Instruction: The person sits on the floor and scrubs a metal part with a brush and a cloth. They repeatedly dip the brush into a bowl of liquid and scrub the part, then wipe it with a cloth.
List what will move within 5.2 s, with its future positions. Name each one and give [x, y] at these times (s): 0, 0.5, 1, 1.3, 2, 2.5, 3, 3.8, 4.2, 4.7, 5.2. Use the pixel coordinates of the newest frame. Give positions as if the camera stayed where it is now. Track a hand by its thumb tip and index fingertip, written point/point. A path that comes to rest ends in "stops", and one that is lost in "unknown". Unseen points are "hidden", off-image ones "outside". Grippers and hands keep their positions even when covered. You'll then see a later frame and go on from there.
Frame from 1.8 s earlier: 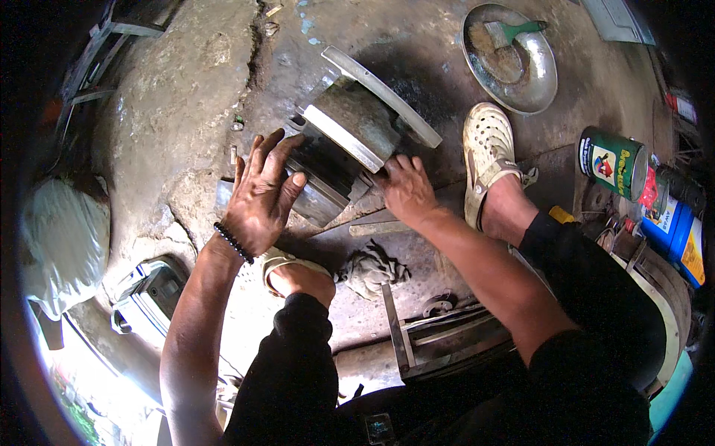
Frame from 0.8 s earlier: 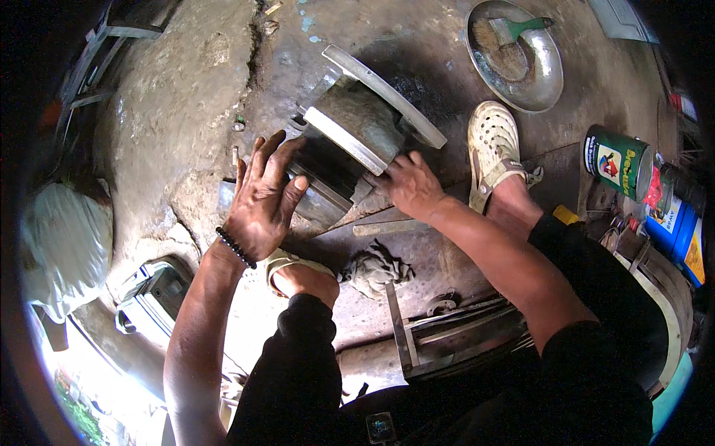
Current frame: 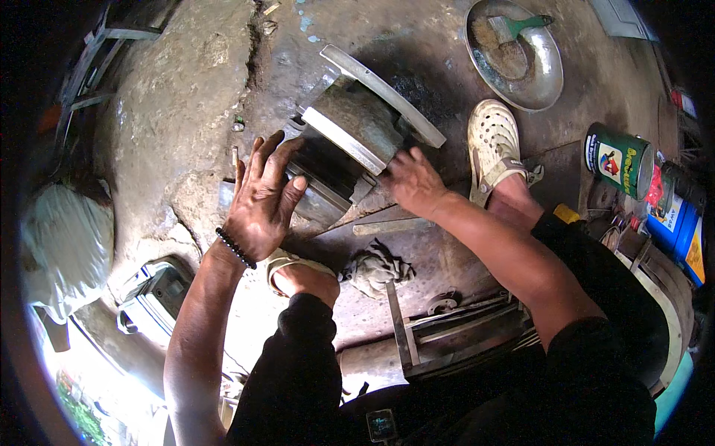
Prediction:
dirty grey cloth rag: [377, 268] [377, 268] [377, 268] [370, 265] [388, 231] [372, 193] [376, 197] [371, 198] [364, 202] [388, 204] [388, 203]
small dark piece of sandpaper: [384, 176] [377, 180] [420, 227] [419, 237] stops
right hand: [386, 190]/[374, 179] [389, 189]/[373, 178] [420, 253]/[401, 227] [368, 289]/[356, 268] [400, 227]/[396, 197] [369, 191]/[378, 172] [396, 205]/[383, 182] [382, 189]/[382, 166] [378, 202]/[369, 172] [405, 207]/[392, 178] [400, 217]/[390, 192]

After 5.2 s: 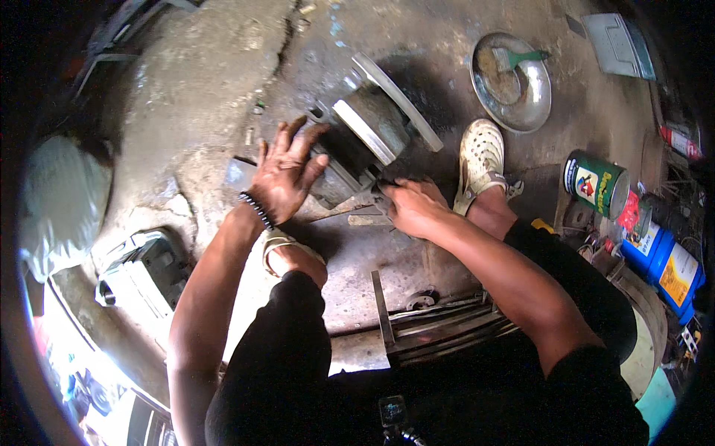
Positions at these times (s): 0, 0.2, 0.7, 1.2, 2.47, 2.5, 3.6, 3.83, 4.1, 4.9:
dirty grey cloth rag: [383, 198] [415, 240] [566, 206] hidden [576, 284] [576, 284] [590, 288] [623, 270] [676, 216] [643, 220]
left hand: [324, 159]/[320, 127] [331, 169]/[320, 128] [344, 94]/outside [375, 207]/[345, 139] unknown
right hand: [394, 210]/[386, 189] [421, 233]/[398, 204] [615, 167]/[576, 92] [540, 138]/[464, 60] [594, 275]/[578, 239] [595, 275]/[581, 239] [613, 279]/[609, 229] [644, 254]/[653, 201] unknown

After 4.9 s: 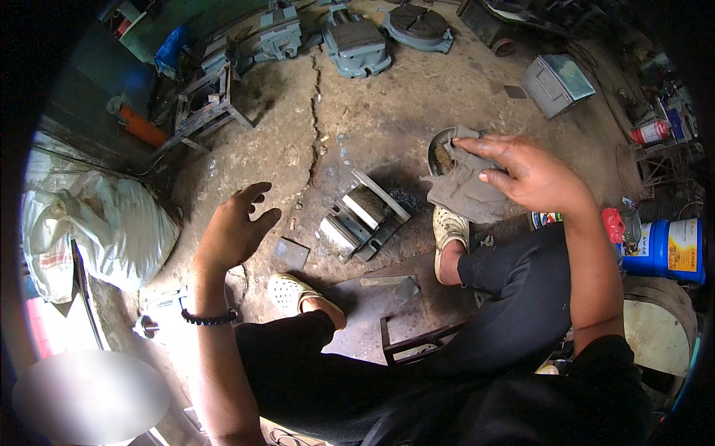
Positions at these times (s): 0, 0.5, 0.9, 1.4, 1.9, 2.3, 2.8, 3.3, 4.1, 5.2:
dirty grey cloth rag: [466, 184] [392, 181] [372, 187] [408, 241] [379, 173] [385, 195] [405, 301] [405, 305] [412, 310] [412, 310]
left hand: [277, 212]/[267, 186] [286, 197]/[272, 172] [271, 201]/[257, 181] [279, 200]/[264, 176] [278, 206]/[263, 179] [279, 197]/[265, 173] [278, 209]/[263, 183] [281, 206]/[266, 178] [274, 200]/[259, 172] [283, 208]/[271, 181]
right hand: [484, 178]/[459, 144] [372, 166]/[371, 153] [358, 180]/[372, 166] [414, 234]/[424, 220] [378, 167]/[373, 155] [395, 208]/[387, 195] [405, 296]/[401, 291] [415, 306]/[408, 291] [387, 298]/[385, 290] [465, 184]/[457, 150]

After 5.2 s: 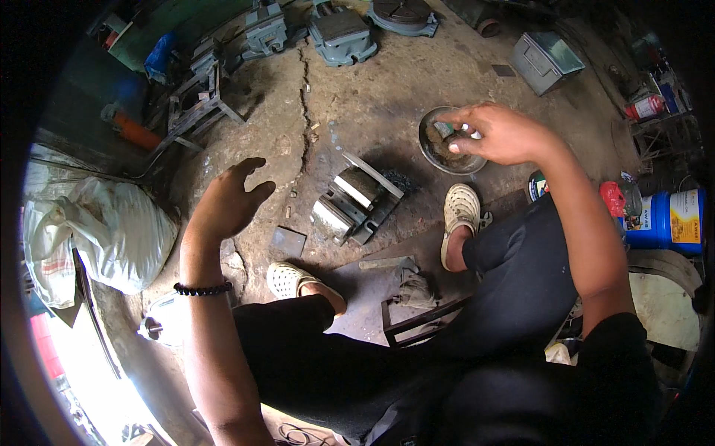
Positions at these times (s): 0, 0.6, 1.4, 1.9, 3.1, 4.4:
metal tilting machine vise: [354, 200] [354, 200] [354, 200] [351, 200] [349, 210] [403, 147]
left hand: [271, 185]/[259, 162] [260, 192]/[248, 167] [263, 191]/[250, 168] [307, 251]/[303, 243] [326, 261]/[325, 253] [391, 127]/[375, 124]
right hand: [452, 149]/[441, 118] [445, 161]/[434, 127] [435, 158]/[428, 130] [382, 162]/[387, 157] [382, 170]/[388, 176] [421, 152]/[422, 158]

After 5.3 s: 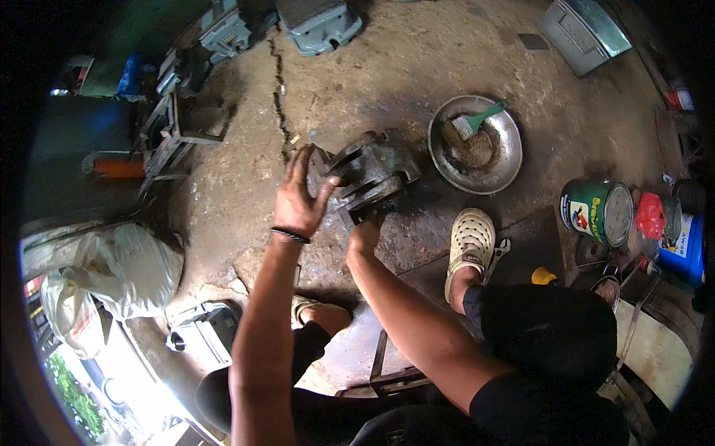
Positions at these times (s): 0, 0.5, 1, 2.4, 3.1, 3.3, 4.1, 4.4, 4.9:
dirty grey cloth rag: [415, 320] [415, 320] [418, 321] [377, 121] [374, 177] [357, 136] [311, 213] [380, 300] [307, 151]
left hand: [334, 179]/[307, 147] [247, 305]/[225, 262] [220, 316]/[202, 273] [218, 312]/[202, 268] [216, 312]/[203, 273] [218, 311]/[205, 271] [217, 318]/[202, 277] stops
right hand: [375, 208]/[378, 203] [414, 233]/[424, 228] [416, 317]/[424, 307] [397, 128]/[386, 102] [417, 190]/[398, 162] [389, 159]/[365, 134] [354, 240]/[332, 221] [394, 269]/[378, 252] [337, 139]/[313, 131]

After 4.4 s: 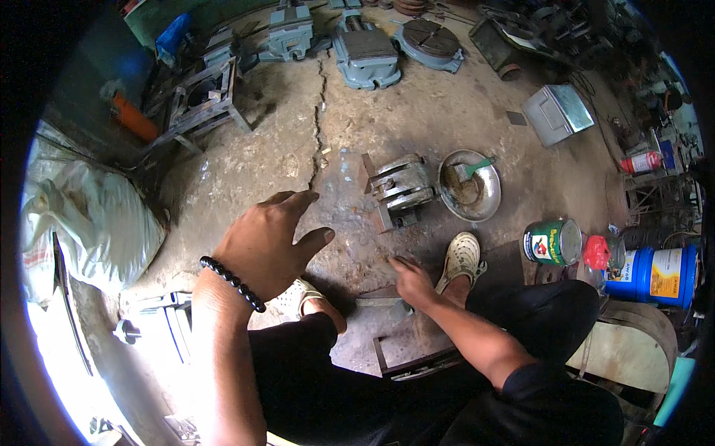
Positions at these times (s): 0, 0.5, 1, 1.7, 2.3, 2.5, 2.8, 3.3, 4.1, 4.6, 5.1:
dirty grey cloth rag: [393, 294] [356, 154] [364, 144] [313, 165] [291, 175] [338, 177] [444, 169] [391, 185] [362, 188] [343, 190] [371, 182]
left hand: [326, 233]/[309, 197] [320, 237]/[303, 204] [315, 228]/[302, 202] [318, 223]/[302, 196] [318, 216]/[306, 190] [321, 214]/[309, 190] [313, 217]/[300, 197] [328, 211]/[315, 191] [327, 218]/[314, 196] [318, 207]/[305, 187] [317, 205]/[307, 182]
right hand: [405, 270]/[393, 254] [397, 151]/[376, 140] [398, 146]/[374, 138] [357, 159]/[347, 149] [335, 184]/[324, 177] [392, 166]/[370, 168] [475, 166]/[456, 160] [425, 215]/[406, 197] [353, 199]/[338, 191] [363, 195]/[364, 196] [421, 188]/[403, 167]

